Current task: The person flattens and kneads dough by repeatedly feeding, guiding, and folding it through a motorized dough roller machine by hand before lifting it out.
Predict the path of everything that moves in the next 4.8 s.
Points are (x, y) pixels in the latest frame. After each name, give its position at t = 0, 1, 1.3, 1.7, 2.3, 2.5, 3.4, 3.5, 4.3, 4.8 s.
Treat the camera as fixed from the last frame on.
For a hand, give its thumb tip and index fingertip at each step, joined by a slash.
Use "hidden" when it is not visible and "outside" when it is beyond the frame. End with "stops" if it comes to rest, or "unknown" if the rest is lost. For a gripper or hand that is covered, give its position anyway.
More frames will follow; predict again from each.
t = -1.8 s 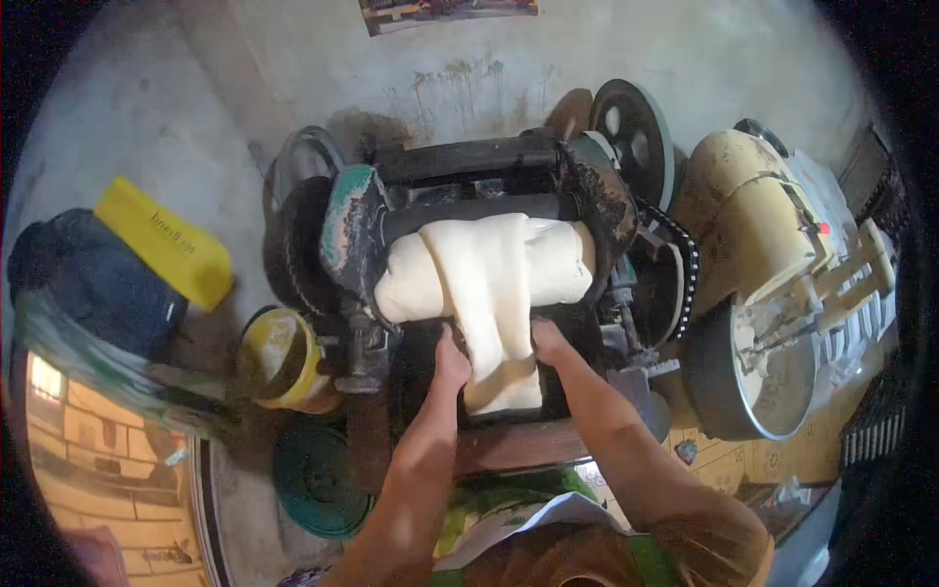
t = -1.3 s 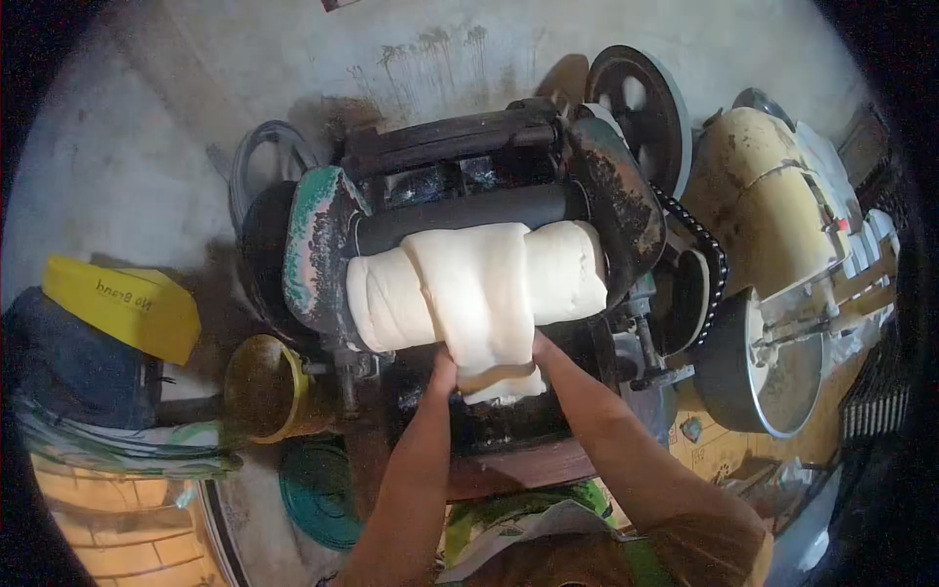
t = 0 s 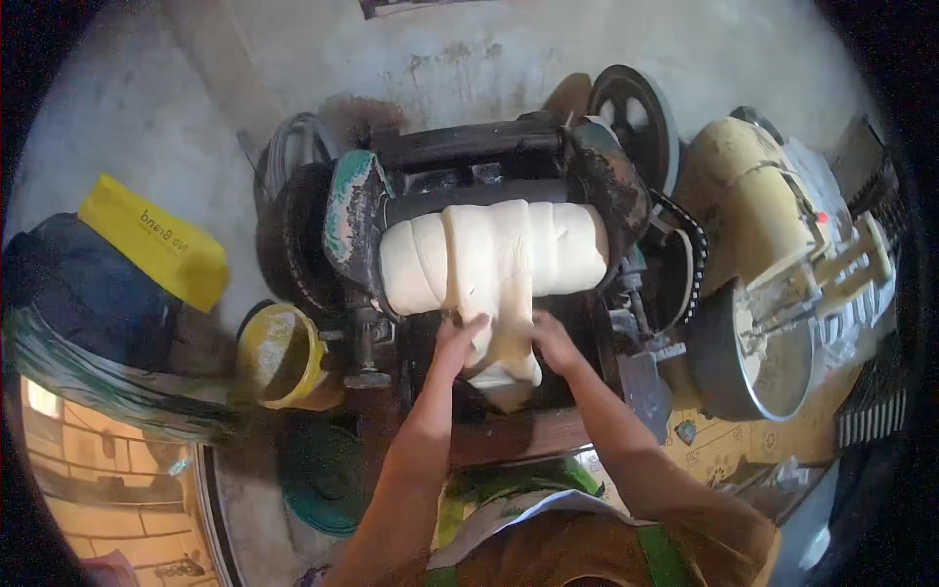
large mass of white dough: (493, 276) (505, 290) (507, 307) (501, 283) (499, 267) (496, 256) (501, 272) (505, 285) (505, 286) (502, 267)
left hand: (487, 320)/(478, 311) (497, 329)/(497, 321) (498, 341)/(499, 332) (498, 318)/(494, 311) (470, 289)/(468, 280) (447, 306)/(446, 295) (494, 309)/(483, 295) (497, 321)/(489, 309) (492, 321)/(490, 314) (484, 288)/(479, 282)
right hand: (523, 335)/(516, 319) (518, 309)/(512, 304) (527, 317)/(520, 310) (527, 289)/(521, 294) (536, 279)/(534, 261) (537, 320)/(548, 290) (532, 310)/(524, 305) (538, 316)/(527, 313) (545, 311)/(532, 311) (540, 277)/(527, 283)

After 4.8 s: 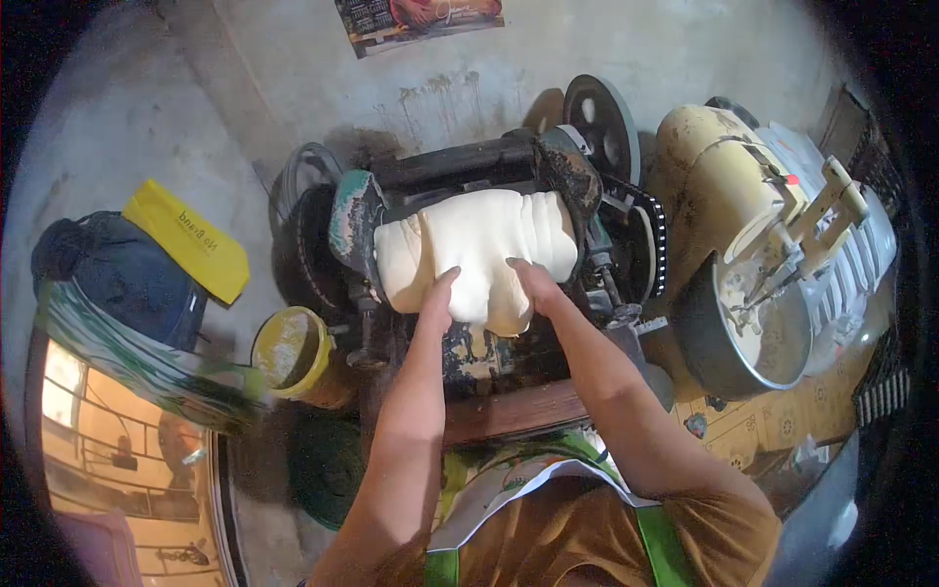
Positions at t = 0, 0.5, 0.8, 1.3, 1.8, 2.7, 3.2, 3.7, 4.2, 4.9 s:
large mass of white dough: (477, 252) (473, 245) (472, 242) (467, 233) (460, 222) (466, 237) (469, 238) (475, 259) stops
left hand: (460, 267)/(458, 267) (447, 235)/(447, 240) (454, 231)/(440, 223) (439, 233)/(423, 225) (397, 303)/(393, 304) (400, 293)/(395, 291) (393, 310)/(393, 311) (392, 309)/(397, 307) (405, 303)/(415, 313) (437, 318)/(444, 321)
right hand: (511, 259)/(503, 268) (509, 226)/(521, 237) (494, 230)/(525, 200) (484, 219)/(487, 193) (449, 185)/(458, 170) (461, 165)/(464, 163) (501, 286)/(500, 258) (560, 310)/(565, 303) (558, 285)/(558, 278) (544, 287)/(549, 273)

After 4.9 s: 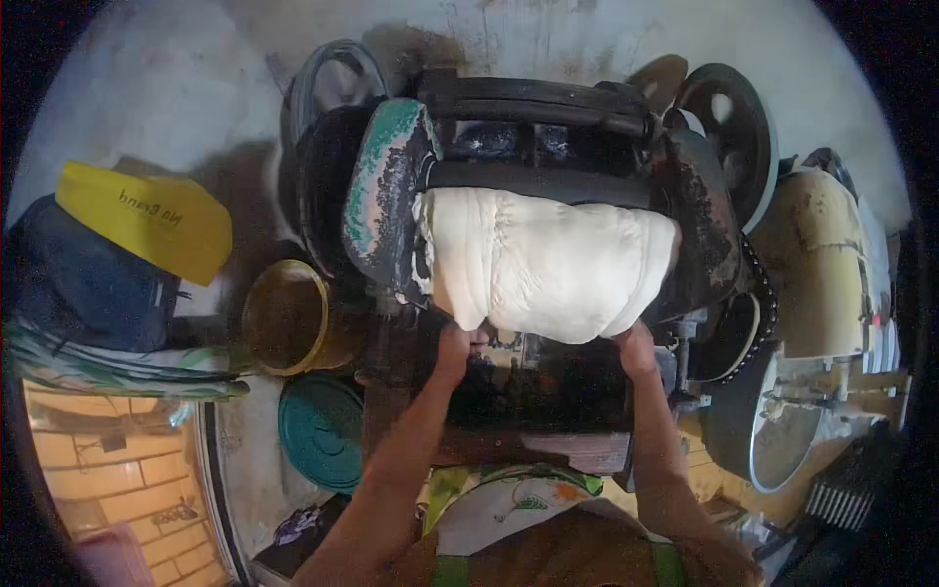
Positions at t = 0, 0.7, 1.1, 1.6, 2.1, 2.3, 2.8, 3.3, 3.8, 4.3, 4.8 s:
left hand: (474, 322)/(481, 322) (431, 300)/(427, 293) (454, 320)/(449, 308) (470, 283)/(466, 276) (465, 295)/(466, 289) (461, 322)/(463, 305) (439, 315)/(454, 309) (435, 304)/(442, 291) (490, 312)/(492, 296) (449, 358)/(466, 348) (484, 297)/(476, 278)
right hand: (612, 327)/(621, 305) (628, 323)/(617, 317) (626, 299)/(607, 285) (619, 303)/(600, 296) (629, 339)/(635, 315) (602, 365)/(611, 346) (594, 373)/(597, 361) (619, 312)/(619, 301) (617, 301)/(592, 287) (638, 342)/(627, 332) (602, 307)/(594, 289)

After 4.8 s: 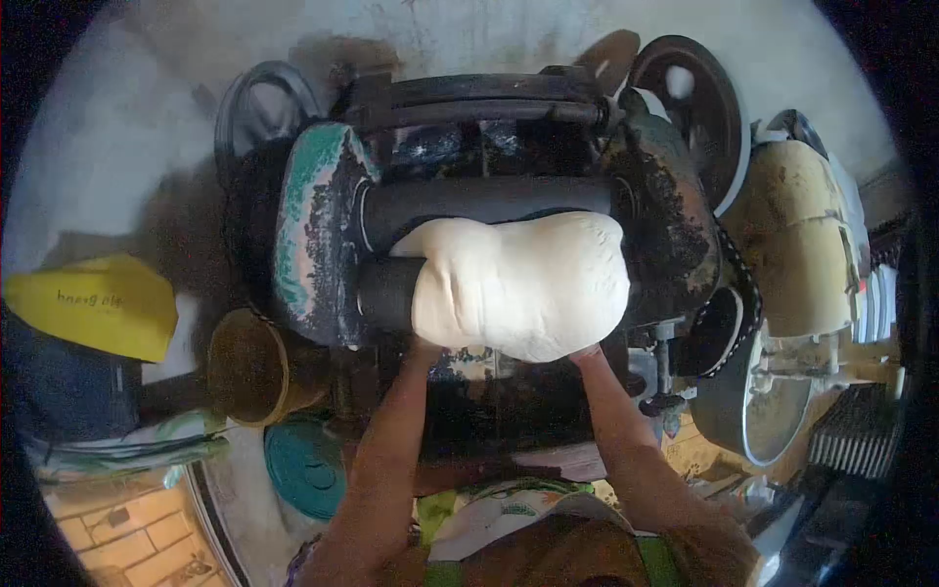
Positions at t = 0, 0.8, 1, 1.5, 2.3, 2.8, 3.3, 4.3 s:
large mass of white dough: (518, 285) (520, 285) (518, 285) (511, 281) (498, 270) (500, 273) (498, 269) (490, 273)
left hand: (445, 320)/(434, 299) (436, 363)/(427, 347) (426, 321)/(431, 319) (452, 303)/(466, 290) (477, 325)/(471, 303) (468, 310)/(476, 299) (449, 325)/(453, 313) (469, 309)/(478, 303)
right hand: (571, 315)/(561, 295) (583, 331)/(579, 314) (569, 331)/(567, 319) (571, 310)/(563, 289) (551, 314)/(548, 309) (548, 314)/(538, 312) (574, 329)/(564, 320) (529, 304)/(516, 300)

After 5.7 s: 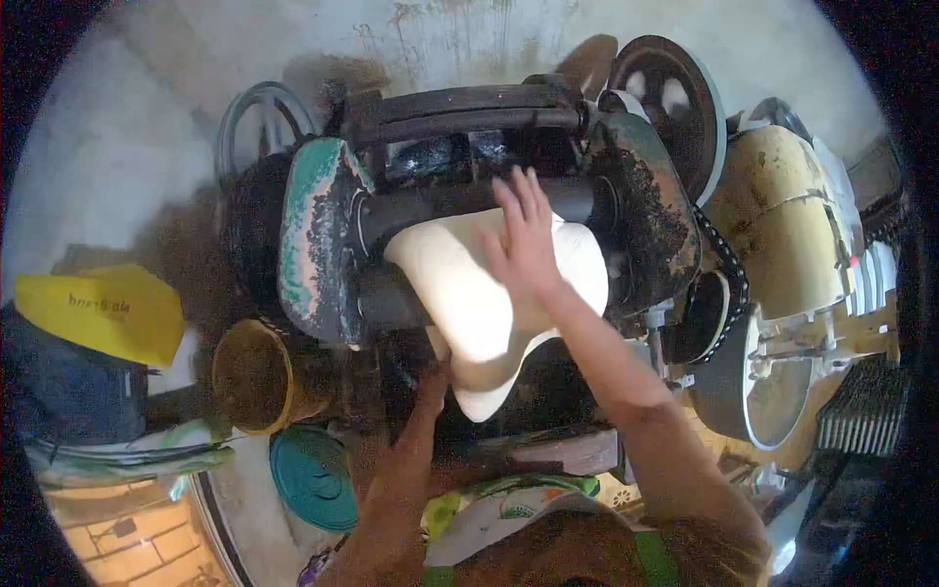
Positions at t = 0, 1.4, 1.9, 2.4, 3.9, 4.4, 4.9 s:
large mass of white dough: (491, 293) (507, 281) (507, 268) (500, 266) (495, 273) (480, 273) (481, 276)
left hand: (447, 354)/(442, 350) (417, 338)/(418, 328) (445, 314)/(457, 305) (482, 321)/(480, 303) (465, 319)/(466, 298) (432, 337)/(428, 323) (429, 317)/(423, 305)
right hand: (487, 227)/(500, 182) (509, 356)/(524, 299) (418, 178)/(429, 135) (436, 158)/(453, 132) (568, 328)/(585, 299) (578, 299)/(572, 291) (576, 288)/(563, 274)

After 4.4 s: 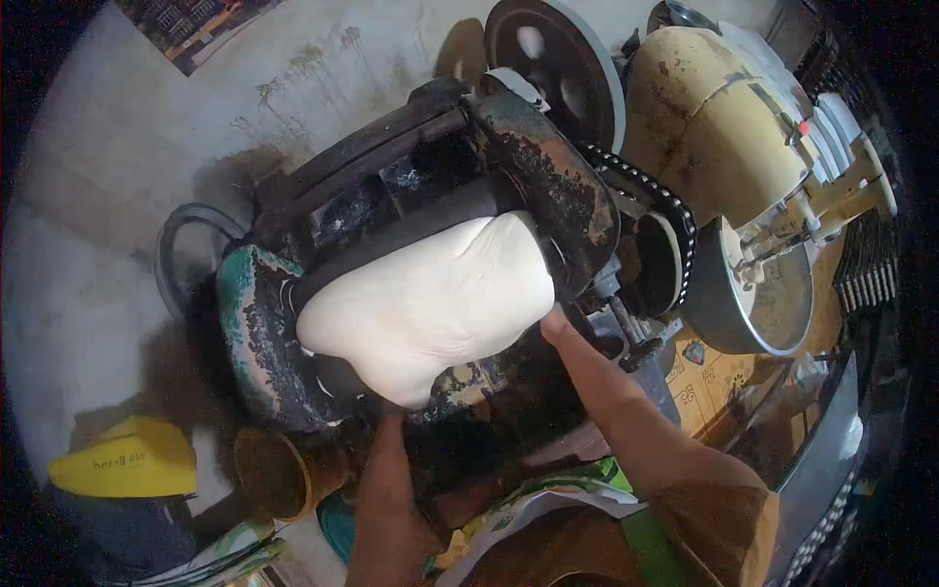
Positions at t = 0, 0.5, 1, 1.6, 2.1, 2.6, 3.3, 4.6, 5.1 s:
large mass of white dough: (430, 305) (432, 307) (438, 309) (437, 322) (429, 330) (433, 315) (434, 309) (438, 314) (439, 317)
left hand: (413, 378)/(406, 366) (401, 363)/(393, 353) (387, 377)/(381, 368) (406, 426)/(389, 416) (408, 418)/(398, 411) (390, 403)/(401, 397) (393, 388)/(385, 368) (382, 379)/(400, 363) (402, 374)/(421, 352)
right hand: (529, 294)/(523, 286) (526, 281)/(510, 272) (526, 325)/(517, 317) (527, 309)/(511, 310) (511, 309)/(520, 288) (557, 316)/(549, 315) (516, 297)/(508, 286) (518, 304)/(504, 289) (498, 304)/(474, 302)

